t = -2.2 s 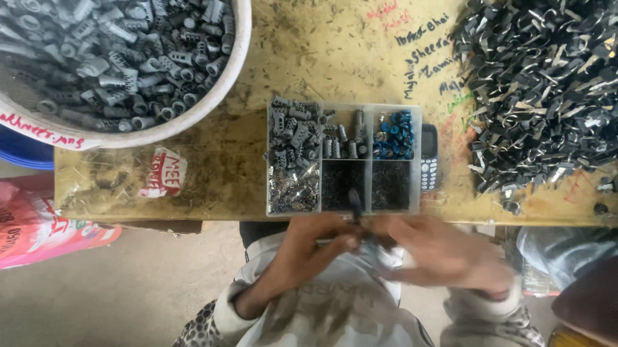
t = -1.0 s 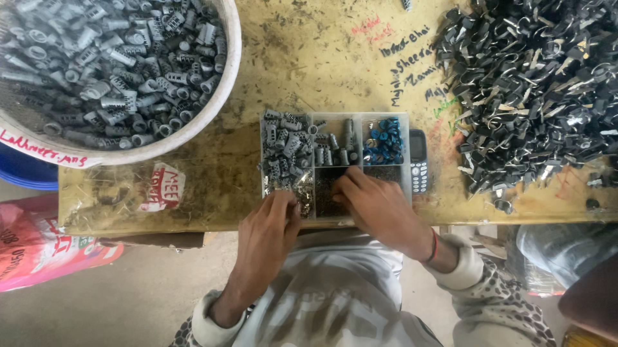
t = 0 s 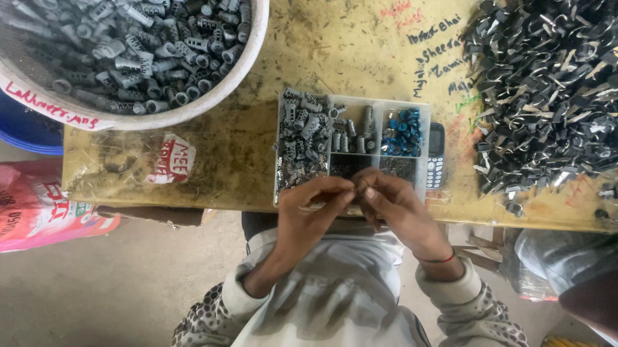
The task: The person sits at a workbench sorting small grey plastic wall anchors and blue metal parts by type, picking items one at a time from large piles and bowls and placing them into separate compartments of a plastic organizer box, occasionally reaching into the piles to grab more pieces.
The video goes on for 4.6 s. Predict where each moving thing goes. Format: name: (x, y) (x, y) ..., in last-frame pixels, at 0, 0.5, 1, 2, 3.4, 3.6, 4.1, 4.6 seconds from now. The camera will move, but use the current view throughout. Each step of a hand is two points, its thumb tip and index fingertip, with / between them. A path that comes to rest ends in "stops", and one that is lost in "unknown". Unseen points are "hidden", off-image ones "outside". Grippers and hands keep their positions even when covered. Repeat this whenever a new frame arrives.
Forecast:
small silver metal piece: (353, 194) (356, 198) (351, 197) (336, 205) (359, 207) (358, 209) (353, 212) (349, 214)
left hand: (347, 195)/(348, 181) (348, 202)/(354, 191) (344, 199)/(349, 190) (335, 202)/(338, 196) (351, 209)/(357, 206) (351, 210)/(356, 205) (346, 218)/(349, 216) (343, 221)/(347, 219)
right hand: (367, 189)/(357, 194) (362, 196)/(352, 205) (357, 201)/(355, 193) (349, 300)/(357, 281) (367, 214)/(369, 209) (366, 215)/(367, 209) (361, 223)/(355, 213) (377, 197)/(362, 187)

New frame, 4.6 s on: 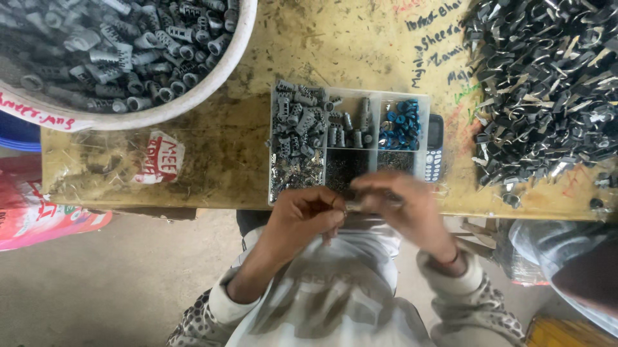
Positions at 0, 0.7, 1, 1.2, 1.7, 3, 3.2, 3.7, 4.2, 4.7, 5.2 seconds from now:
grey plastic cylinder: hidden (368, 130) (360, 200) (360, 199) (353, 204) (347, 194) (351, 191) (346, 188) (339, 185) (338, 188) hidden
blue metal cap: hidden hidden hidden hidden hidden (400, 116) (392, 126) (371, 152) (347, 181) (347, 187) (364, 200)
black-headed metal key: hidden hidden hidden hidden hidden hidden hidden hidden hidden (492, 141) (391, 190)
left hand: (339, 216)/(343, 213) (341, 210)/(345, 208) (344, 215)/(349, 210) (345, 213)/(348, 208) (344, 209)/(342, 208) (341, 198)/(346, 193) (340, 204)/(348, 195) (342, 213)/(361, 191) (342, 188)/(347, 175) (342, 192)/(346, 177) (355, 205)/(361, 189)
right hand: (373, 190)/(357, 180) (369, 138)/(372, 127) (366, 210)/(364, 187) (370, 205)/(359, 187) (377, 206)/(354, 192) (399, 123)/(402, 112) (389, 170)/(380, 154) (361, 207)/(360, 188) (480, 151)/(475, 138) (485, 142)/(501, 132) (403, 192)/(406, 171)

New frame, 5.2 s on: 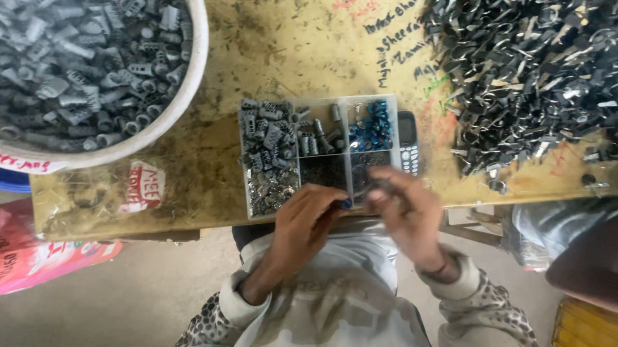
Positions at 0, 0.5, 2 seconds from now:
black-headed metal key: (373, 190) (355, 212) hidden
left hand: (338, 209)/(340, 193) (336, 215)/(335, 197) (284, 197)/(279, 188)
right hand: (385, 190)/(385, 170) (358, 209)/(347, 188) (335, 184)/(335, 176)

